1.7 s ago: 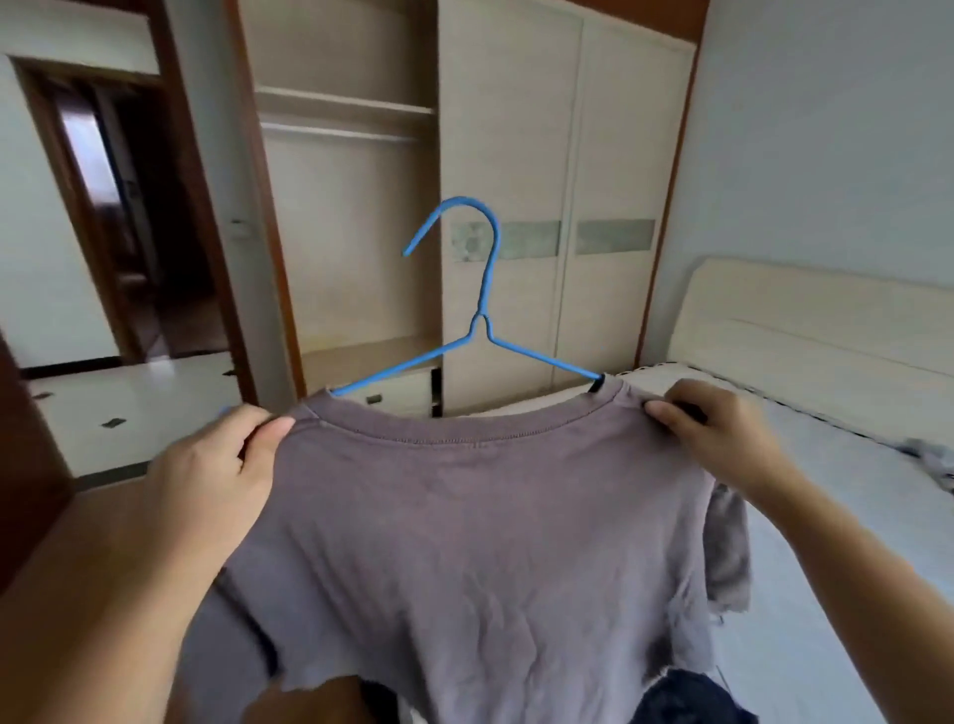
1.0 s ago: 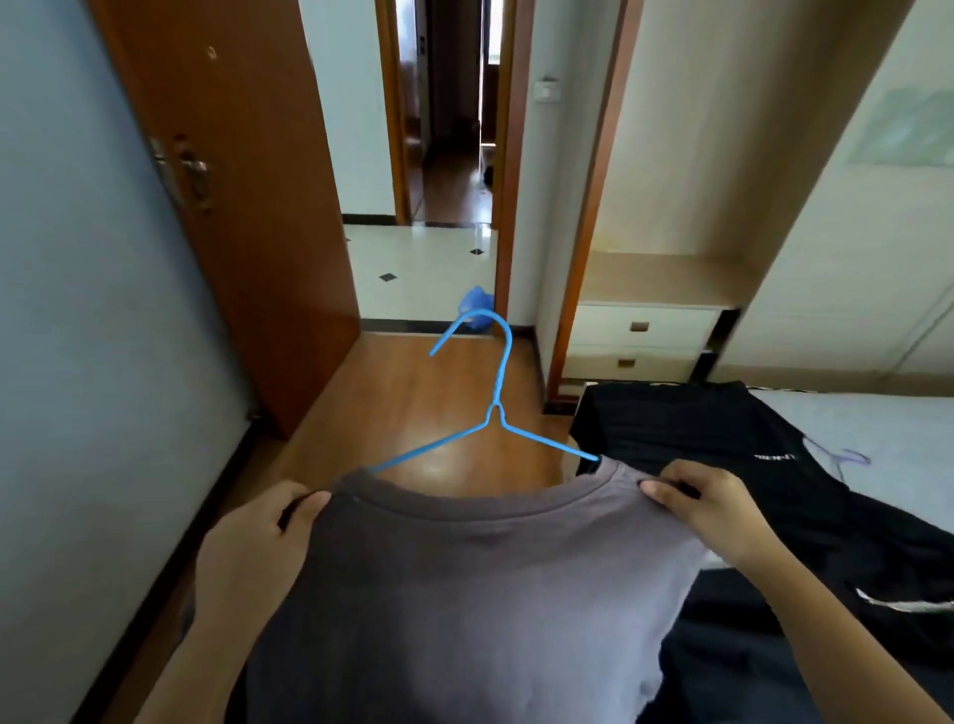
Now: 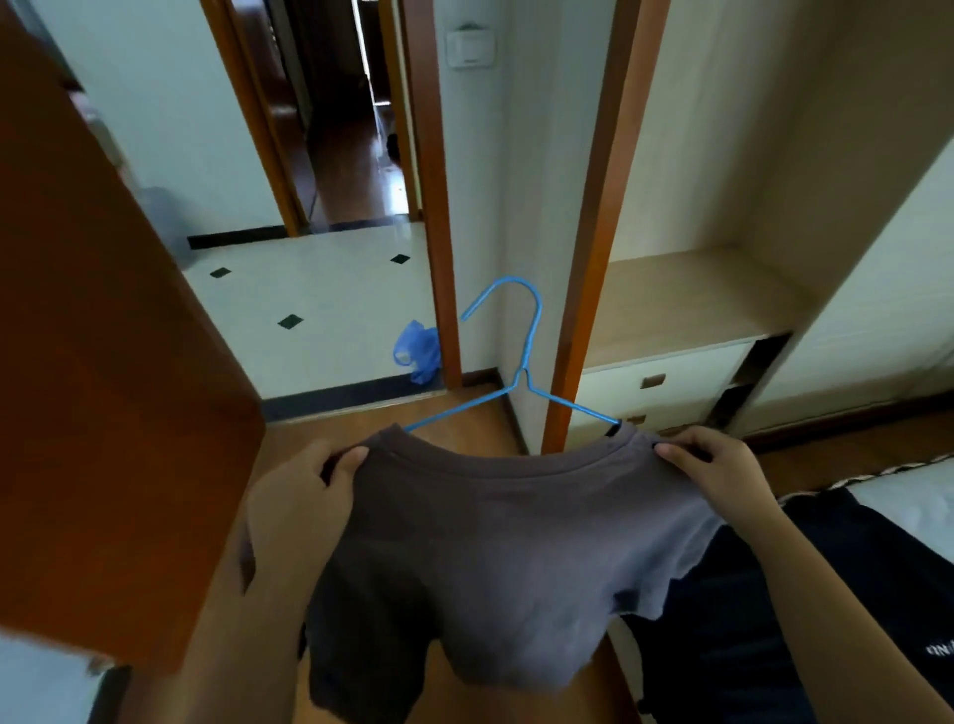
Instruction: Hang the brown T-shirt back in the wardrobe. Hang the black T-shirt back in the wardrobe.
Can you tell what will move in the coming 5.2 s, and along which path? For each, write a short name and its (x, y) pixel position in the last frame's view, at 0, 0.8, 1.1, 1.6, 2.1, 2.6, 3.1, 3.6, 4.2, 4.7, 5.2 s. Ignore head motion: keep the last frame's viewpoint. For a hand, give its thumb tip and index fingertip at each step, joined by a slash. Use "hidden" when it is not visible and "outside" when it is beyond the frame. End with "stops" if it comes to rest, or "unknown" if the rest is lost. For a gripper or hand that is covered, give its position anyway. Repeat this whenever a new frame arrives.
brown T-shirt on blue hanger: (499, 560) (773, 319) (787, 309) (791, 203) (775, 8) outside outside (702, 29) (697, 57) stops
left hand: (355, 440)/(350, 447) (735, 212)/(719, 219) (762, 193)/(755, 193) (762, 31)/(767, 19) outside outside outside outside (717, 245)/(722, 243) (629, 375)/(632, 381) (650, 515)/(653, 521)
right hand: (655, 447)/(659, 454) (948, 361)/(942, 358) (921, 331)/(921, 339) (825, 142)/(813, 165) outside outside outside (737, 7)/(733, 13) (814, 341)/(813, 340) (706, 605)/(707, 621) outside

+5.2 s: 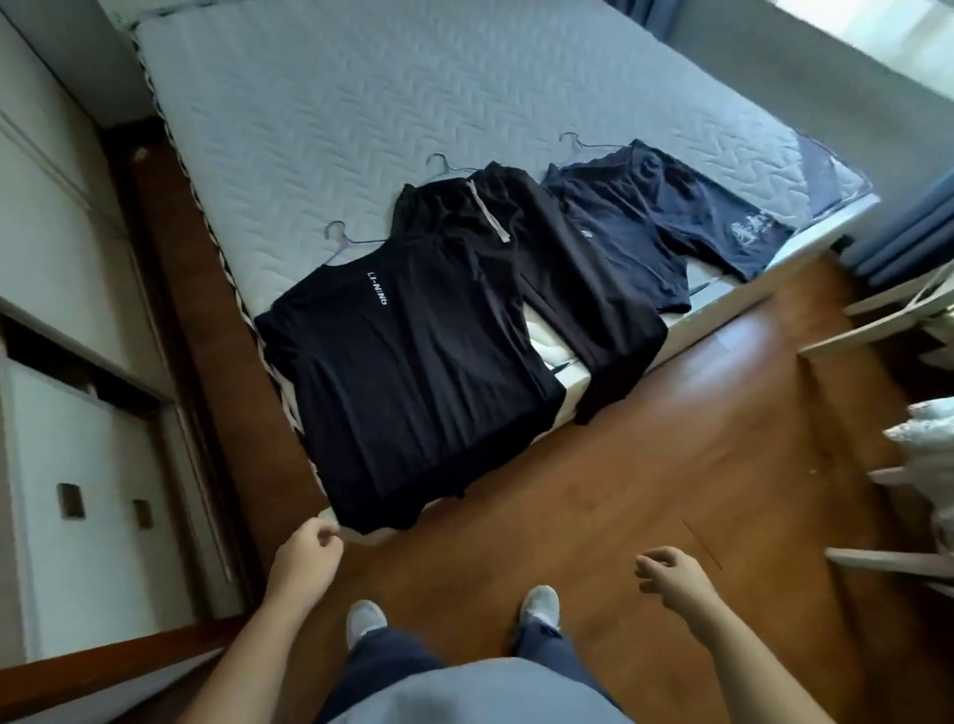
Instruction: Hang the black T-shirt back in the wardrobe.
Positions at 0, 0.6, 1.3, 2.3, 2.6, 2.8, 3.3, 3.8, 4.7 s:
black T-shirt on purple hanger: (410, 381) (410, 381) (410, 381) (408, 361) (433, 391) (451, 394) (467, 380) (376, 367) outside
left hand: (336, 534)/(340, 527) (351, 463)/(351, 458) (281, 319)/(280, 321) (283, 304)/(285, 314) (303, 344)/(305, 352) (323, 352)/(327, 361) (330, 393)/(328, 403) outside unknown
right hand: (638, 556)/(638, 560) (589, 394)/(589, 395) (438, 252)/(439, 255) (444, 242)/(447, 240) (488, 281)/(488, 273) (516, 277)/(516, 269) (540, 257)/(533, 258) (417, 129)/(407, 131) outside

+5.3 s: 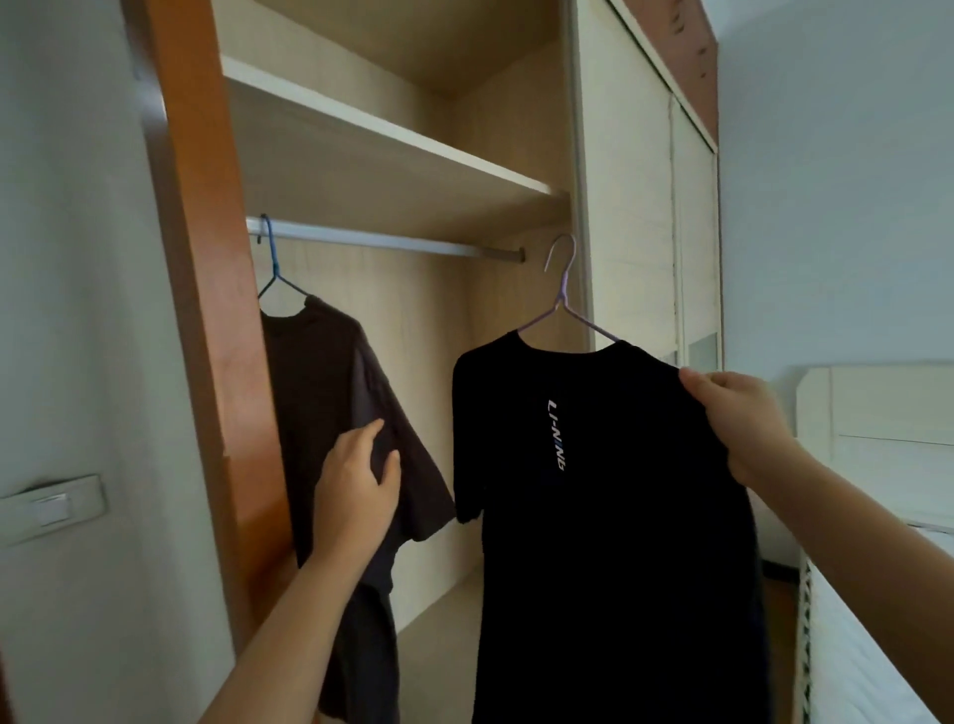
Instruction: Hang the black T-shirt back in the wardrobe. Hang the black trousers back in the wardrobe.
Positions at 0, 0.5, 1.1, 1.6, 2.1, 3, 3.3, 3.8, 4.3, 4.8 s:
brown T-shirt on blue hanger: (328, 470) (328, 470) (310, 430) (309, 414) (321, 420) (348, 480) (348, 480) (348, 480) hidden hidden
black T-shirt on purple hanger: (611, 537) (508, 468) (443, 380) (403, 374) (418, 391) (434, 419) (434, 419) (434, 419) hidden hidden
left hand: (394, 447)/(379, 413) (388, 389)/(363, 356) (380, 340)/(354, 307) (362, 349)/(346, 309) (377, 365)/(359, 322) (479, 573)/(470, 531) outside outside unknown
right hand: (676, 365)/(666, 392) (533, 341)/(533, 366) (450, 299)/(449, 317) (407, 292)/(411, 314) (424, 319)/(421, 321) outside/(635, 722) outside unknown

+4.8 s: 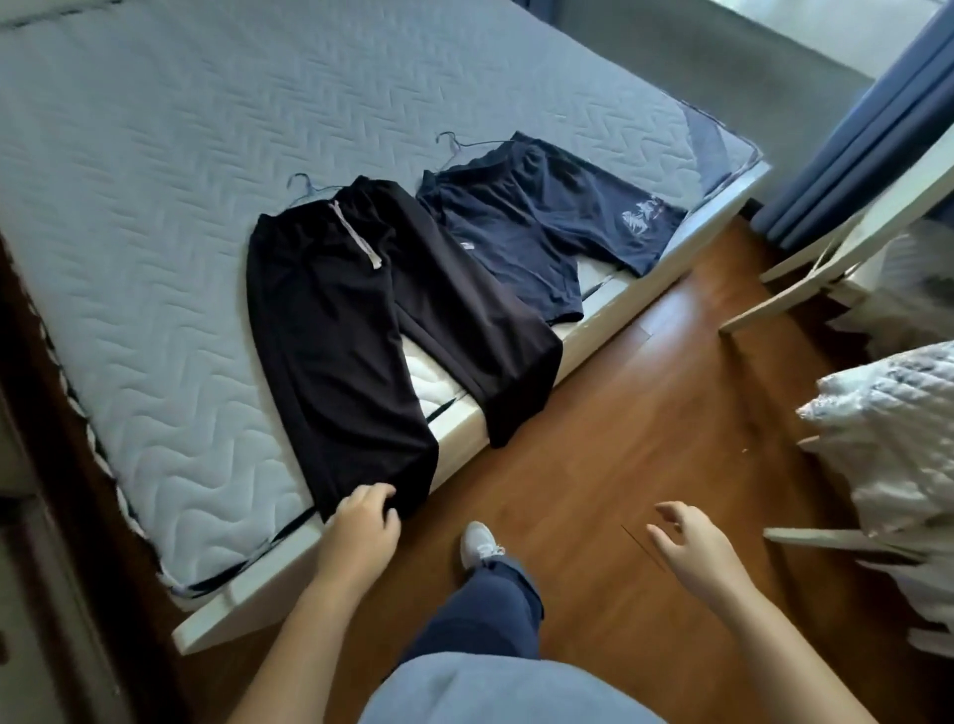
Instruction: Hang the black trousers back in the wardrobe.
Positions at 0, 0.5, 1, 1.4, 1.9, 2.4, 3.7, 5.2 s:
black drawstring trousers on blue hanger: (388, 321) (388, 321) (388, 321) (388, 321) (377, 298) (379, 298) outside outside
left hand: (389, 501)/(389, 481) (407, 337)/(405, 329) (336, 259)/(326, 257) (284, 253)/(278, 252) (259, 239)/(248, 243) (267, 222)/(261, 227) outside unknown
right hand: (647, 522)/(654, 502) (586, 326)/(587, 321) (510, 225)/(515, 224) (427, 201)/(430, 200) (383, 188)/(387, 180) (396, 178)/(403, 182) outside outside

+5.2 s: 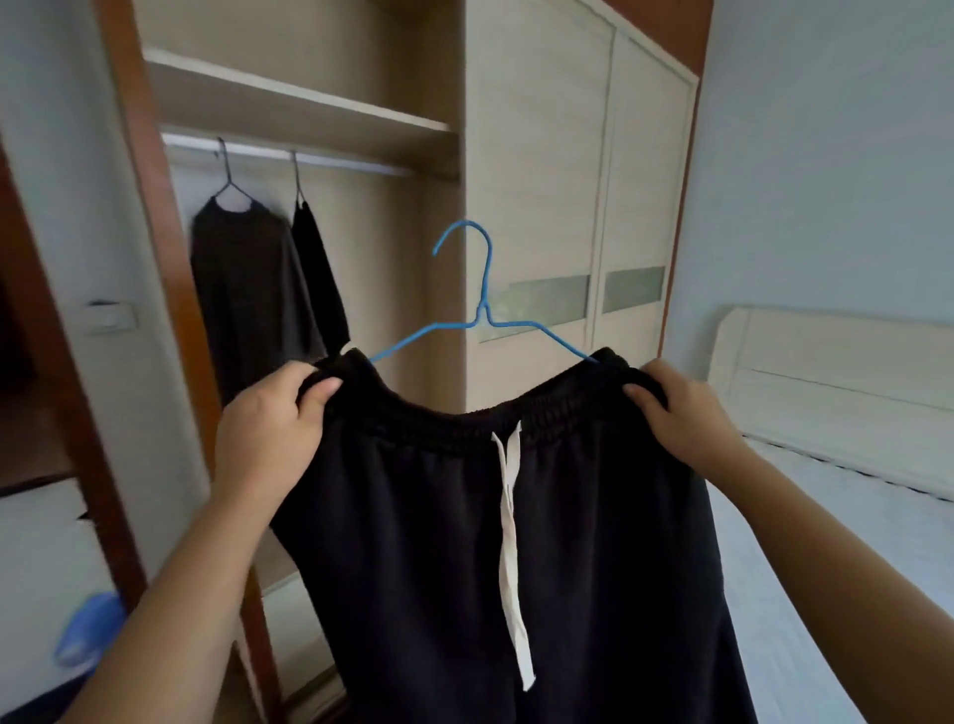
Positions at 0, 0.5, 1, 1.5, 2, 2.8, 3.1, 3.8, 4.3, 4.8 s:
black drawstring trousers on blue hanger: (514, 560) (76, 650) (88, 569) (289, 453) (348, 425) (407, 392) (431, 343) (396, 286) (352, 272) (360, 276)
left hand: (329, 366)/(318, 364) outside outside (250, 397)/(247, 401) (318, 376)/(317, 379) (388, 331)/(386, 332) (401, 282)/(399, 282) (362, 230)/(358, 222) (327, 226)/(321, 210) (331, 232)/(327, 215)
right hand: (627, 383)/(633, 382) (268, 416)/(283, 414) (246, 390)/(256, 385) (400, 377)/(407, 375) (447, 379)/(457, 380) (488, 348)/(491, 351) (480, 297)/(480, 303) (404, 231)/(403, 240) (362, 198)/(363, 210) (371, 205)/(372, 218)

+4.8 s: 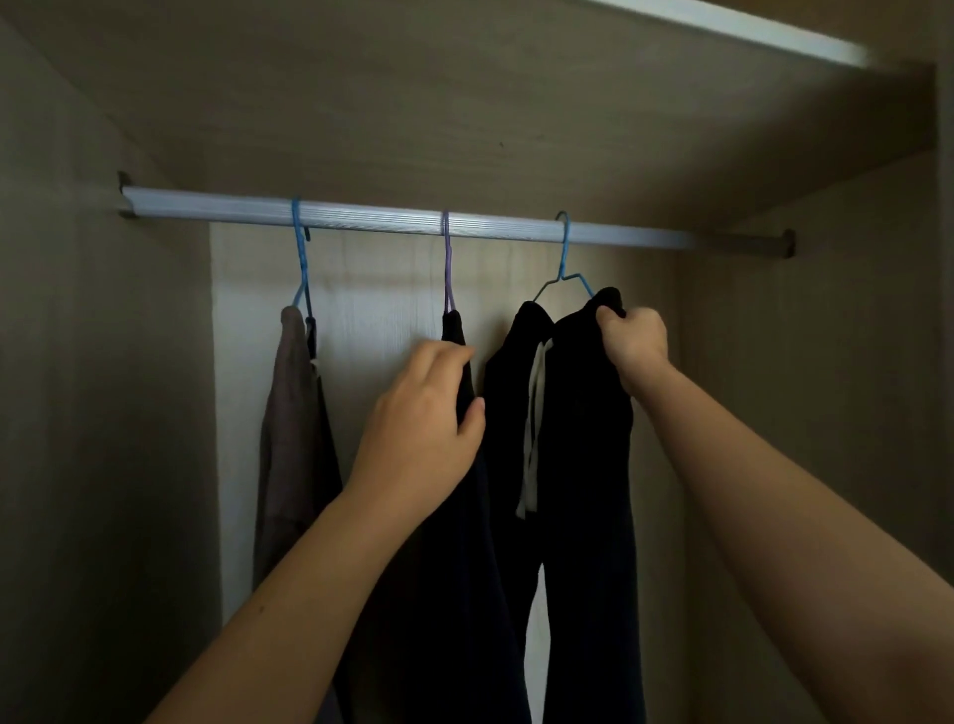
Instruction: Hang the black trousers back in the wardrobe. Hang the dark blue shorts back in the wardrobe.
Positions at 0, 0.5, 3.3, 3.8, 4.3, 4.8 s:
black T-shirt on purple hanger: (447, 552) (496, 575) hidden hidden hidden hidden
black drawstring trousers on blue hanger: (566, 493) (597, 516) hidden hidden hidden hidden
left hand: (485, 389)/(477, 338) (523, 429)/(504, 344) unknown
right hand: (602, 307)/(605, 338) (615, 354)/(626, 359) unknown

